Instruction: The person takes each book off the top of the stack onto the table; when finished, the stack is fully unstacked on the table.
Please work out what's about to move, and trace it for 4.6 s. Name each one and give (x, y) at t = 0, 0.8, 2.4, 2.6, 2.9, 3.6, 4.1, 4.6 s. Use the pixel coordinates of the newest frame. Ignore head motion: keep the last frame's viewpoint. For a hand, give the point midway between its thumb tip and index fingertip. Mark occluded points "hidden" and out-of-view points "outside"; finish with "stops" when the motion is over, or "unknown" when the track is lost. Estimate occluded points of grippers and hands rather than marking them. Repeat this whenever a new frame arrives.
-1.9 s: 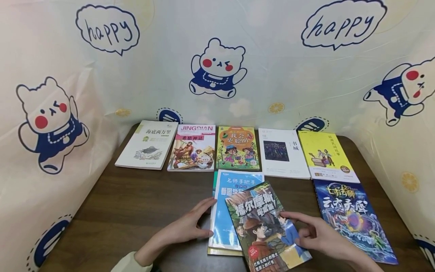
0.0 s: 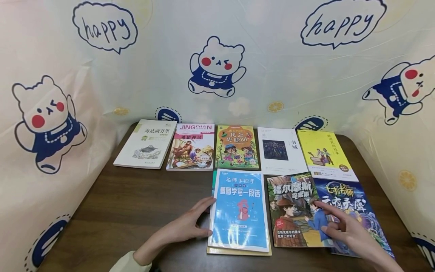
right hand: (312, 213) (306, 216) (312, 213) (311, 210) (297, 206) (261, 204) (255, 210) (254, 210)

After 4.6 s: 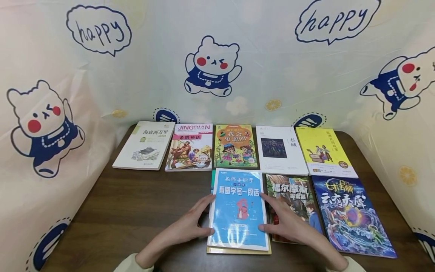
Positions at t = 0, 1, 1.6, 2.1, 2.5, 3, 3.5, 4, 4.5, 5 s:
light blue writing workbook: (239, 209) (239, 207) (238, 208) (237, 207) (225, 206) (217, 204) (204, 203) (193, 202) (182, 203) (176, 203)
left hand: (210, 212) (214, 204) (217, 206) (214, 207) (203, 206) (195, 204) (182, 202) (170, 202) (160, 203) (153, 203)

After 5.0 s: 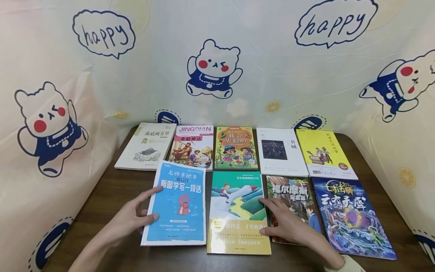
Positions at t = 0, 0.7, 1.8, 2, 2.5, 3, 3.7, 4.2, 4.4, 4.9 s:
left hand: (154, 203) (156, 204) (159, 209) (158, 208) (160, 210) (163, 213) (162, 213) (170, 210) (188, 213) (213, 223)

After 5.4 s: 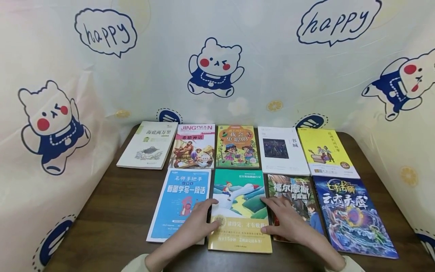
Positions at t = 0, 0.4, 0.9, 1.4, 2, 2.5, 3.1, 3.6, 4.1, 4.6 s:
green and yellow book: (240, 209) (241, 208) (239, 206) (219, 198) (195, 185) (164, 182) (141, 187) (119, 189) (113, 194) (109, 206)
left hand: (214, 213) (215, 209) (216, 209) (199, 204) (172, 195) (139, 191) (115, 194) (94, 194) (86, 199) (79, 209)

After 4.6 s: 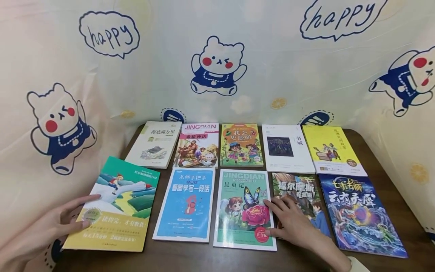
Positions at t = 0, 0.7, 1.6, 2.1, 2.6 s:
green and yellow book: (116, 205) (128, 207) (134, 206) stops
left hand: (87, 208) (102, 216) (114, 216) stops

